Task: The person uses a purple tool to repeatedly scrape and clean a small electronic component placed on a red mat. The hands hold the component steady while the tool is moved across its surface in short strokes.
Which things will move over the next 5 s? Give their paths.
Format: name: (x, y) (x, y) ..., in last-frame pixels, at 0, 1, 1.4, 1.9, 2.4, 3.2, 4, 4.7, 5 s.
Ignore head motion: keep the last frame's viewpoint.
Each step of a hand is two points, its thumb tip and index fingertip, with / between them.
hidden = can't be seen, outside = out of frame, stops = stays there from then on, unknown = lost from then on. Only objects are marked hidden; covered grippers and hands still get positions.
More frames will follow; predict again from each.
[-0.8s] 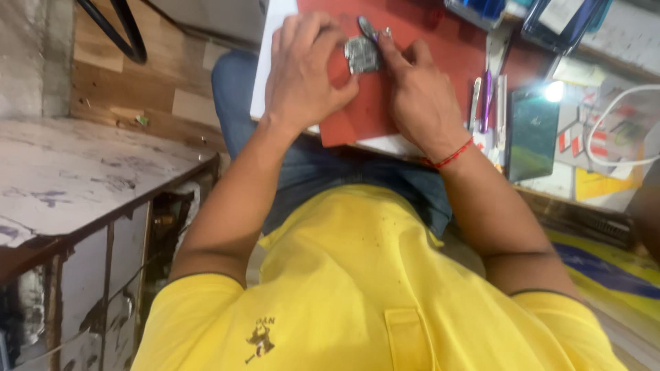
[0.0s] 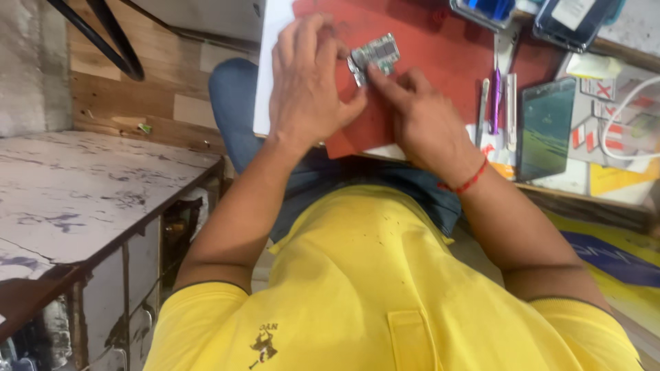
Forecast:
purple toothbrush: (375, 74) (381, 79) (383, 55) (382, 78) (393, 52) (392, 47) (398, 53) (395, 69) (394, 76)
left hand: (357, 88)/(339, 54) (356, 90)/(347, 52) (356, 87)/(348, 55) (361, 86)/(347, 53) (359, 92)/(348, 53) (364, 96)/(352, 63) stops
right hand: (404, 94)/(372, 53) (417, 106)/(390, 73) (413, 100)/(386, 62) (421, 103)/(393, 67) (424, 105)/(393, 69) (415, 106)/(392, 60) (418, 103)/(399, 62) (413, 102)/(388, 63) (420, 108)/(397, 69)

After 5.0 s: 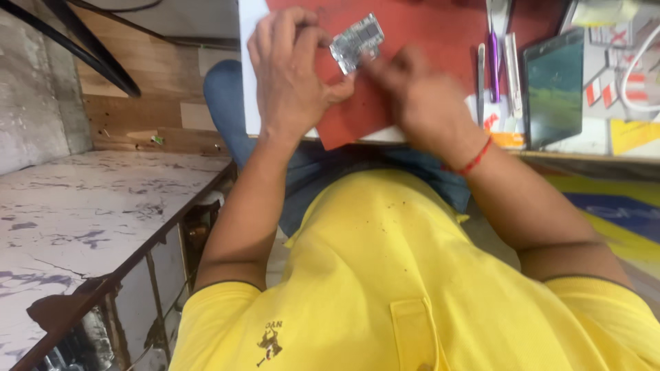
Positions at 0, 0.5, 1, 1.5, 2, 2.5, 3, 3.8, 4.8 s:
purple toothbrush: (369, 62) (363, 60) (363, 67) (370, 36) (347, 74) (351, 73) (350, 67) (372, 34) (389, 54)
small green circuit board: (356, 43) (354, 47) (350, 52) (344, 51) (347, 51) (348, 53) (348, 53) (345, 56) (341, 52)
left hand: (345, 82)/(323, 54) (344, 83)/(324, 54) (343, 83)/(322, 48) (337, 79)/(324, 39) (340, 81)/(327, 37) (341, 85)/(324, 37) (339, 86)/(323, 40) (340, 84)/(313, 54) (342, 80)/(311, 47)
right hand: (401, 90)/(371, 55) (398, 90)/(367, 52) (395, 94)/(364, 53) (399, 87)/(370, 49) (388, 96)/(353, 61) (386, 93)/(354, 61) (383, 90)/(347, 61) (397, 83)/(364, 47) (404, 64)/(400, 26)

